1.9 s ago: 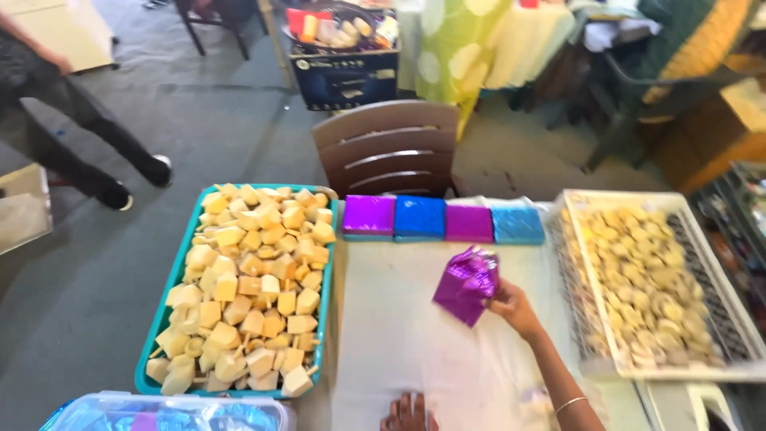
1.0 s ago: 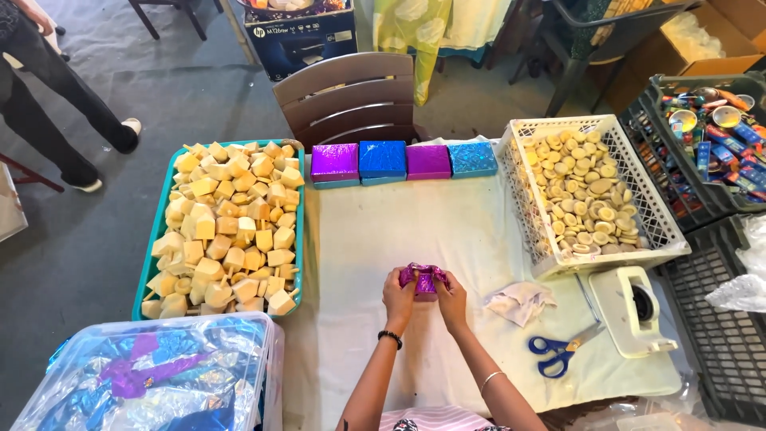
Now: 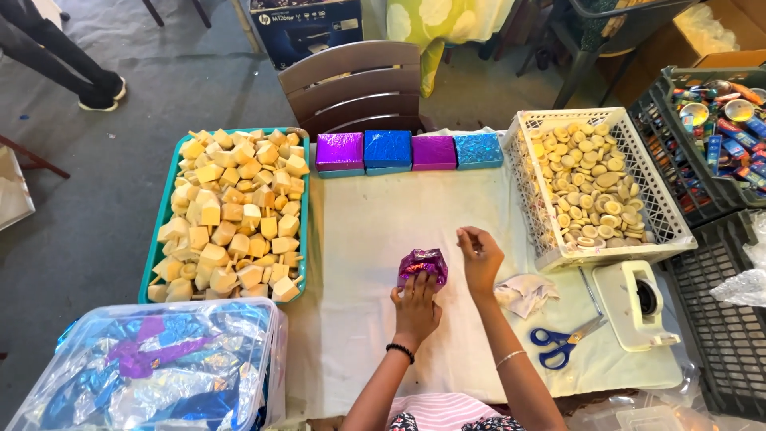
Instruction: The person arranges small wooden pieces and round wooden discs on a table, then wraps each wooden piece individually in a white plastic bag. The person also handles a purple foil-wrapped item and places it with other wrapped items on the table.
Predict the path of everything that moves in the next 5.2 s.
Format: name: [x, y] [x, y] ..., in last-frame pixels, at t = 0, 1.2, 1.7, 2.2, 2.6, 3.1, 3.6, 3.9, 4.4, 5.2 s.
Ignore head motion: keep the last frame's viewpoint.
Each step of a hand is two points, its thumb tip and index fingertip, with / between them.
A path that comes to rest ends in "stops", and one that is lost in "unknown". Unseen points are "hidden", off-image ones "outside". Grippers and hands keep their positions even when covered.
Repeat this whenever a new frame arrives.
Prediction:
left hand: [433, 304]/[432, 276] [426, 297]/[425, 270] [426, 299]/[423, 272] [409, 261]/[393, 253] [416, 265]/[415, 262] [413, 247]/[414, 259] [414, 262]/[414, 252] [414, 259]/[408, 246] [419, 258]/[415, 247] [421, 262]/[418, 254]
right hand: [458, 233]/[461, 232] [431, 267]/[426, 258] [436, 272]/[429, 265] [434, 271]/[429, 260] [434, 271]/[431, 265] [435, 279]/[439, 262] [431, 266]/[438, 258] [429, 264]/[438, 257] [432, 257]/[438, 253] [432, 254]/[434, 250]

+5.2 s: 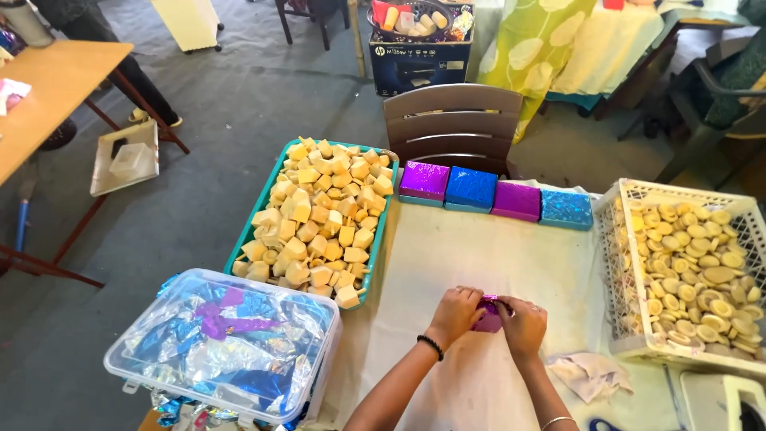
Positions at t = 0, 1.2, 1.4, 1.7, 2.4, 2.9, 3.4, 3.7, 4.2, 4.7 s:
purple foil-wrapped box: [486, 314] [487, 327] [488, 322] [468, 327] [488, 329] [489, 328] [488, 326] [489, 326] [485, 324] [482, 332]
left hand: [483, 308]/[482, 298] [472, 329]/[476, 320] [457, 333]/[462, 326] [457, 318]/[461, 312] [471, 325]/[476, 308] [470, 321]/[476, 304] [470, 322]/[476, 306] [470, 323]/[474, 306] [466, 327]/[471, 314] [465, 331]/[473, 324]
right hand: [498, 303]/[501, 300] [626, 409]/[626, 401] outside outside outside outside outside outside outside outside

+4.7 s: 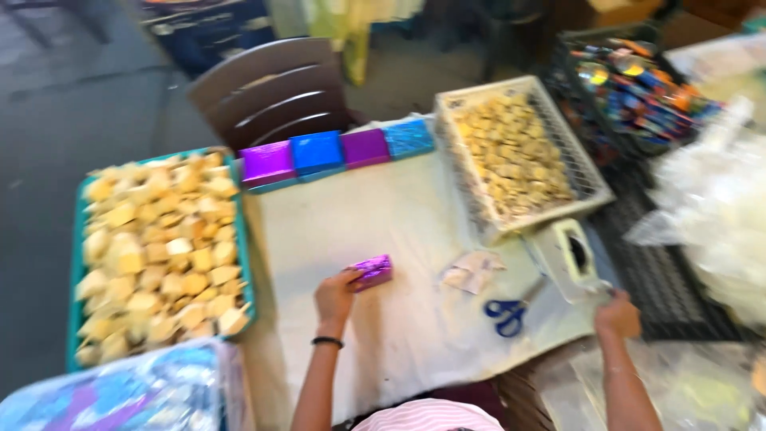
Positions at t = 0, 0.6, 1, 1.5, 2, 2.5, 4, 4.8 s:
left hand: [356, 279]/[361, 270] [367, 281]/[368, 275] [367, 282]/[368, 279] [369, 283]/[373, 280] [362, 283]/[369, 272] [363, 281]/[368, 270] [373, 266]/[372, 268] [373, 269]/[373, 268]
right hand: [608, 301]/[617, 288] [435, 294]/[437, 278] [392, 262]/[401, 254] [390, 257]/[387, 271] [398, 272]/[404, 259] [385, 285]/[382, 280] [385, 269]/[385, 266] [382, 269]/[381, 266]

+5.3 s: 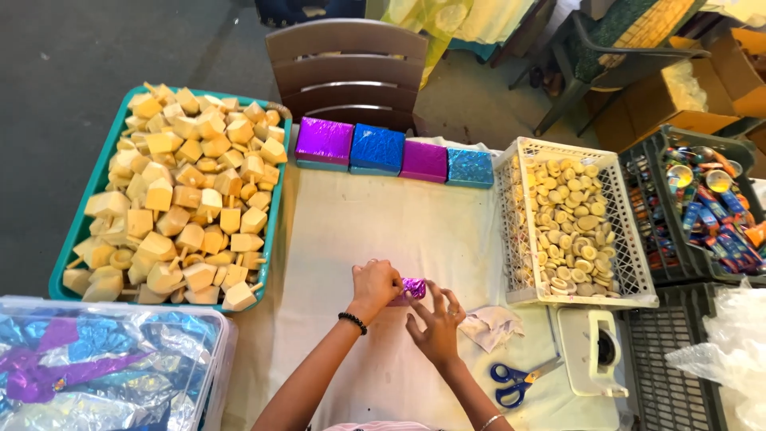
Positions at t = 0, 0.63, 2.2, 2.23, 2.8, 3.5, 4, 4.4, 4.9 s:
purple foil-wrapped box: [408, 291] [427, 306] [445, 269] [444, 271] [439, 264] [437, 272] [469, 143] [466, 152] [467, 156]
light blue holographic wrapped box: [469, 168] [469, 168] [487, 157] [489, 154] [444, 146] [422, 116] stops
left hand: [397, 288]/[398, 287] [393, 296]/[394, 284] [465, 201]/[476, 156] [466, 199]/[477, 154] [418, 193]/[432, 150] [381, 276]/[365, 265] [380, 281]/[367, 272] [383, 276]/[369, 268] [381, 273]/[367, 264]
right hand: [412, 315]/[410, 296] [404, 315]/[412, 283] [450, 309]/[454, 305] [450, 309]/[454, 305] [449, 290]/[451, 288] [454, 287]/[455, 283] [482, 185]/[493, 169] [460, 195]/[462, 181] [470, 199]/[483, 180]

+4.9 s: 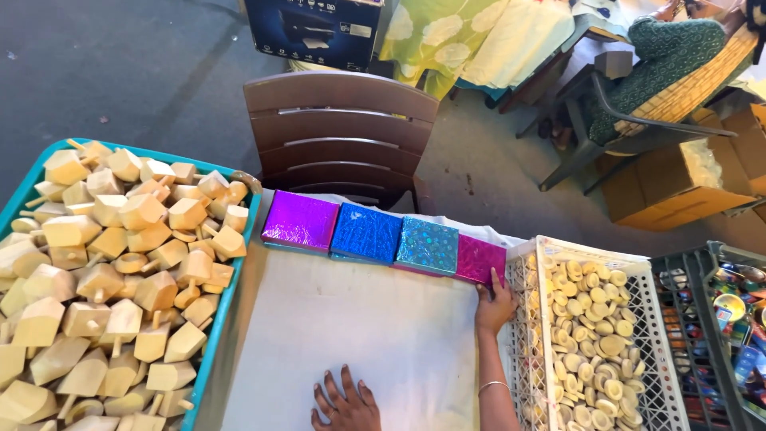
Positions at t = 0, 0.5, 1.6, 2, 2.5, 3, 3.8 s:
left hand: [358, 382]/[342, 367] [357, 380]/[343, 366] [363, 382]/[348, 367] [362, 381]/[346, 366] [344, 383]/[326, 372] [367, 418]/[352, 396] outside
right hand: [475, 287]/[493, 268] [480, 281]/[491, 268] [386, 265]/[396, 200] [399, 261]/[431, 200] [383, 429]/[396, 385] outside outside

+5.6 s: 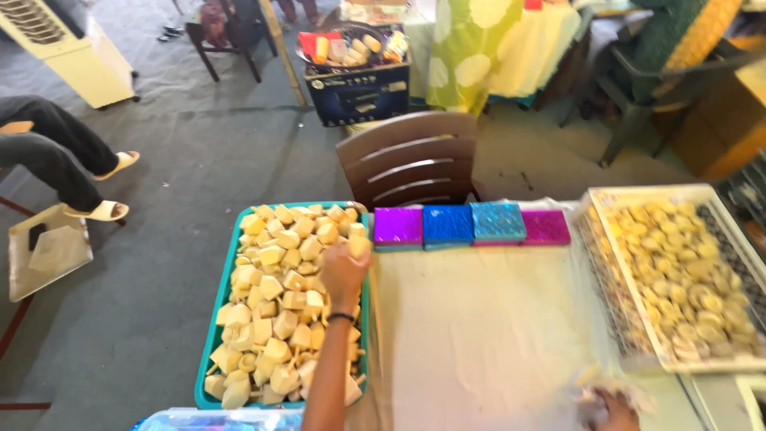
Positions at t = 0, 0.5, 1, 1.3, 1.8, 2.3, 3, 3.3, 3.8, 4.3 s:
crumpled pale pink cloth: [608, 393] [613, 419] outside outside stops
wooden spinning top: [358, 245] [436, 361] [421, 364] [383, 351] stops
pale wooden spinning top: hidden hidden [427, 392] [415, 391] [404, 392] stops
handful of round wooden discs: hidden hidden hidden hidden hidden [643, 315] [614, 379] [588, 390] [573, 382] [553, 383]
left hand: [370, 252]/[350, 254] [430, 365]/[416, 356] [430, 386]/[428, 365] [423, 387]/[413, 369] [457, 408]/[451, 393] [451, 406]/[450, 399] [520, 369]/[532, 362] [514, 373]/[522, 368] [469, 371]/[462, 364] [492, 391]/[491, 355]
right hand: [587, 421]/[594, 384] outside/[600, 413] outside [707, 375]/[698, 350] [645, 331]/[628, 285] [640, 334]/[636, 301] [619, 363]/[592, 346] [575, 372]/[559, 360] [555, 370]/[565, 372] [558, 360]/[558, 369]

